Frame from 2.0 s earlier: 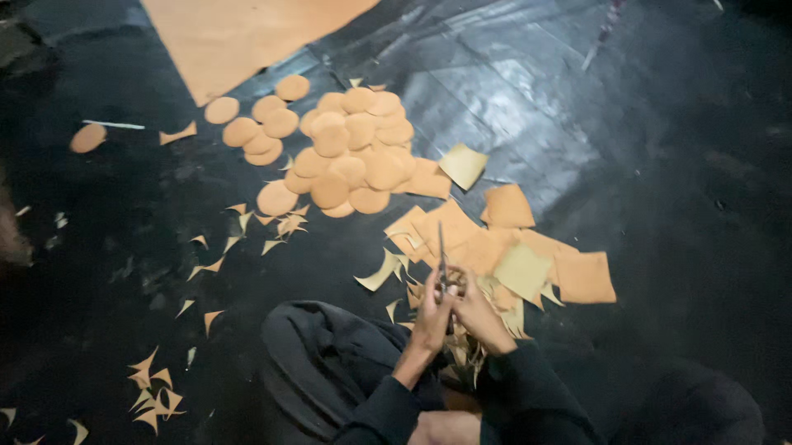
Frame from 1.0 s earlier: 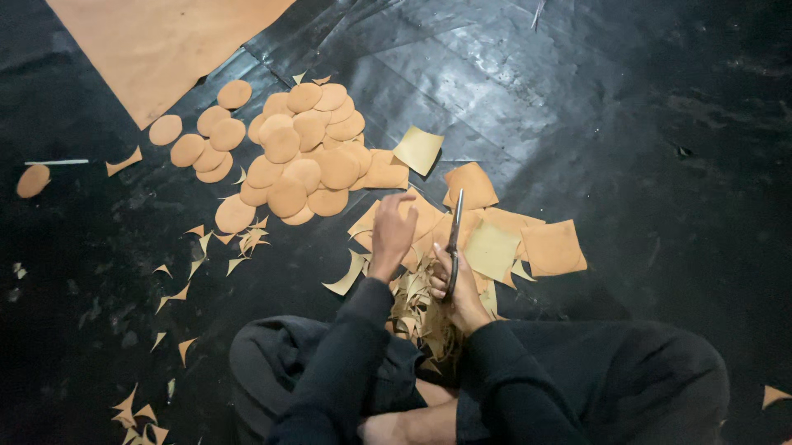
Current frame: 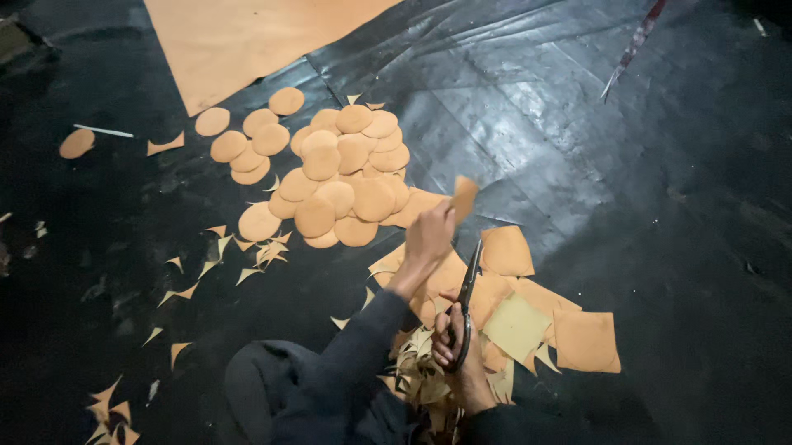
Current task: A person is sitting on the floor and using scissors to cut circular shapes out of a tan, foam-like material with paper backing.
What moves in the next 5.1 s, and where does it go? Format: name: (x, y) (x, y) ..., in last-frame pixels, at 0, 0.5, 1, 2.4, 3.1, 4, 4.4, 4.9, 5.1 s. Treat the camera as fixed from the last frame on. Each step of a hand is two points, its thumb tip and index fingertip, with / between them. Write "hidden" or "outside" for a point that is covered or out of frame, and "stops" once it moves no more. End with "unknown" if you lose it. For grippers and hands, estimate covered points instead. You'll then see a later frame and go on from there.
black scissors: (465, 300) (431, 330) (452, 380) (430, 380) (441, 377) stops
tan foam piece with paper backing: (463, 199) (380, 313) (385, 317) (395, 325) (406, 333) stops
left hand: (448, 213)/(449, 215) (391, 324)/(384, 299) (394, 321)/(391, 308) (410, 336)/(400, 314) (423, 349)/(412, 321) stops
right hand: (456, 303)/(439, 295) (424, 340)/(415, 302) (436, 397)/(437, 368) (427, 394)/(410, 370) (437, 390)/(422, 356) (438, 389)/(417, 366) (438, 386)/(419, 366) (433, 387)/(420, 369) (433, 386)/(418, 377)

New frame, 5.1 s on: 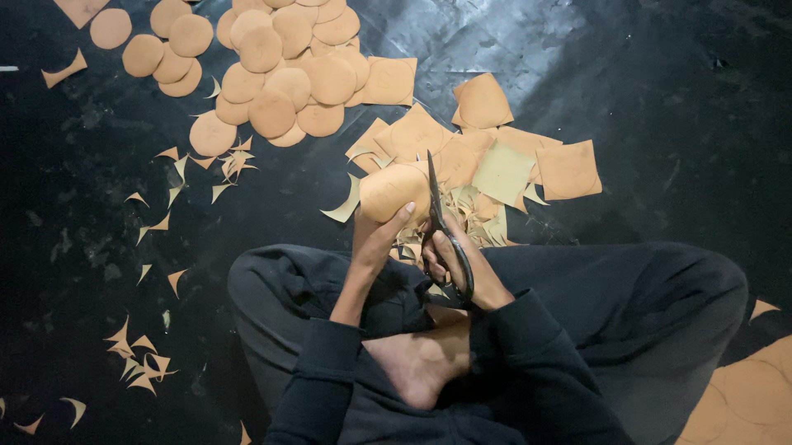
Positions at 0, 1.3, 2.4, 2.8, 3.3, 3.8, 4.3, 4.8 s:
tan foam piece with paper backing: (395, 193) (385, 188) (383, 184) (377, 182) (369, 181) (370, 181) (368, 179) (376, 185)
left hand: (415, 207)/(403, 188) (398, 199)/(380, 177) (394, 196)/(381, 177) (383, 196)/(374, 182) (371, 192)/(367, 184) (374, 186)/(366, 177) (369, 181)/(360, 170) (381, 189)/(372, 176)

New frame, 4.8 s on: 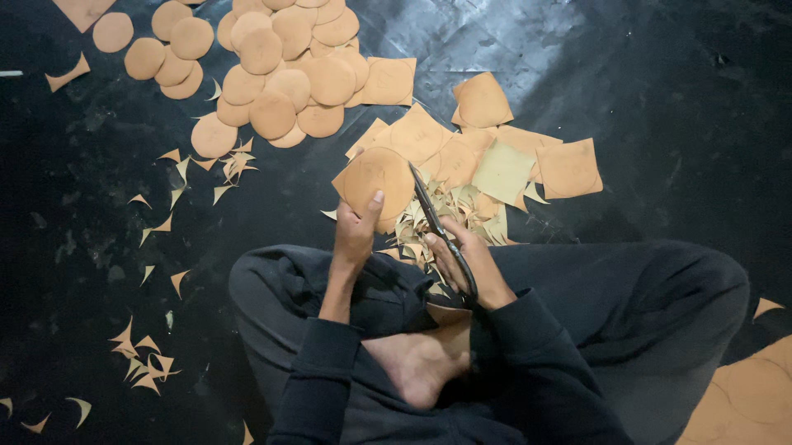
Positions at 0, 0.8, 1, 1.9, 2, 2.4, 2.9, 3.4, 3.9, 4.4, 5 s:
tan foam piece with paper backing: (375, 185) (385, 196) (384, 197) (381, 196) (382, 196) (386, 196) (388, 195) (384, 194) (373, 192) (397, 165) (375, 186)
left hand: (379, 189)/(371, 176) (376, 190)/(385, 192) (376, 188)/(385, 191) (373, 190)/(380, 191) (372, 189)/(379, 189) (379, 191)/(387, 192) (377, 191)/(388, 189) (373, 190)/(382, 188) (343, 178)/(369, 173) (379, 195)/(385, 175) (389, 196)/(380, 177)

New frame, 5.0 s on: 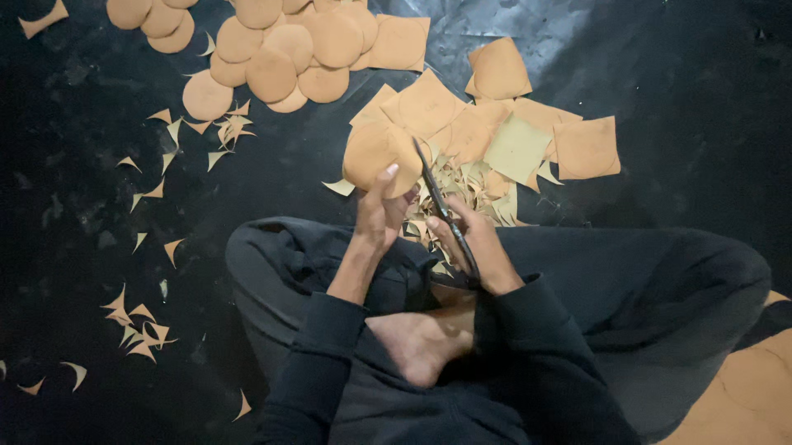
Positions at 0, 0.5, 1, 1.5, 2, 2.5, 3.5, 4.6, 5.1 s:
tan foam piece with paper backing: (381, 158) (388, 163) (399, 165) (390, 162) (387, 161) (389, 161) (382, 152) stops
left hand: (396, 169)/(387, 148) (400, 172)/(381, 151) (412, 179)/(395, 158) (405, 173)/(393, 155) (401, 171)/(392, 157) (404, 171)/(397, 156) (384, 165)/(388, 153) (374, 162)/(375, 142) (378, 162)/(386, 147)

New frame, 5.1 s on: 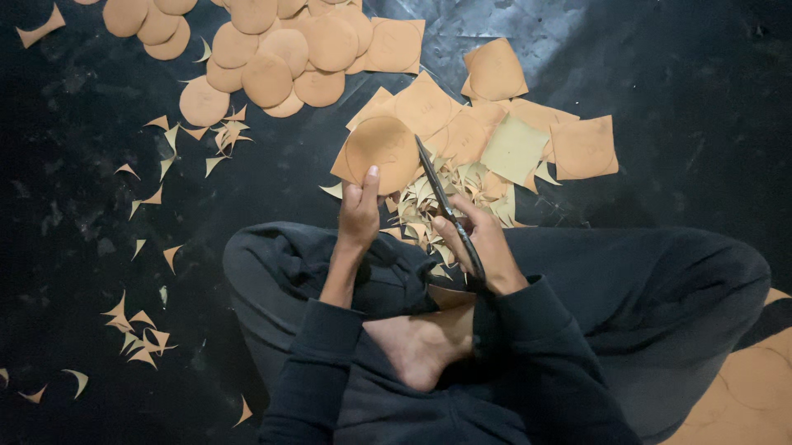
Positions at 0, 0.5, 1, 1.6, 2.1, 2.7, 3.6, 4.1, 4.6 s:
black scissors: (443, 201) (454, 198) (478, 192) (444, 202) (441, 206) (440, 205) (440, 208) (434, 214) (435, 213)
tan foam piece with paper backing: (377, 155) (381, 157) (425, 202) (372, 166) (392, 175) (393, 175) (385, 174) stops
left hand: (373, 166)/(381, 151) (368, 169)/(371, 151) (423, 192)/(420, 192) (382, 164)/(364, 147) (407, 176)/(387, 151) (406, 176)/(387, 153) (394, 172)/(374, 150) (372, 162)/(367, 155) (380, 165)/(374, 154)
right hand: (438, 218)/(436, 218) (444, 210)/(441, 209) (458, 201)/(458, 206) (433, 217)/(426, 211) (431, 221)/(427, 224) (432, 215)/(432, 225) (427, 218)/(433, 223) (424, 227)/(431, 229) (425, 226)/(429, 226)

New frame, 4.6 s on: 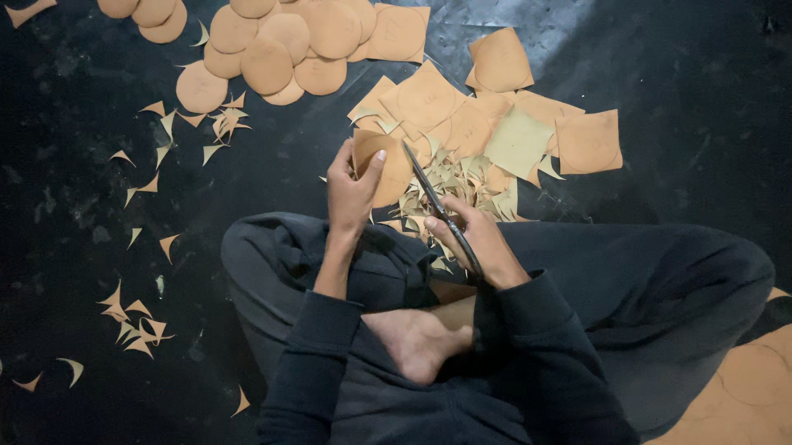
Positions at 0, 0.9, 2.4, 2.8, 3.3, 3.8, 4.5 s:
black scissors: (437, 205) (436, 205) (437, 204) (443, 203) (462, 193) (467, 190) (440, 203)
tan foam piece with paper backing: (381, 167) (379, 168) (389, 177) (391, 177) (414, 226) (409, 177) (389, 155)
left hand: (381, 155)/(375, 144) (381, 157)/(376, 146) (397, 166)/(393, 156) (394, 169)/(393, 160) (433, 229)/(437, 213) (418, 177)/(411, 153) (401, 160)/(375, 141)
right hand: (427, 218)/(430, 219) (431, 219)/(434, 218) (433, 222)/(434, 229) (433, 214)/(437, 219) (439, 206)/(441, 198) (447, 200)/(449, 205) (429, 213)/(419, 211)

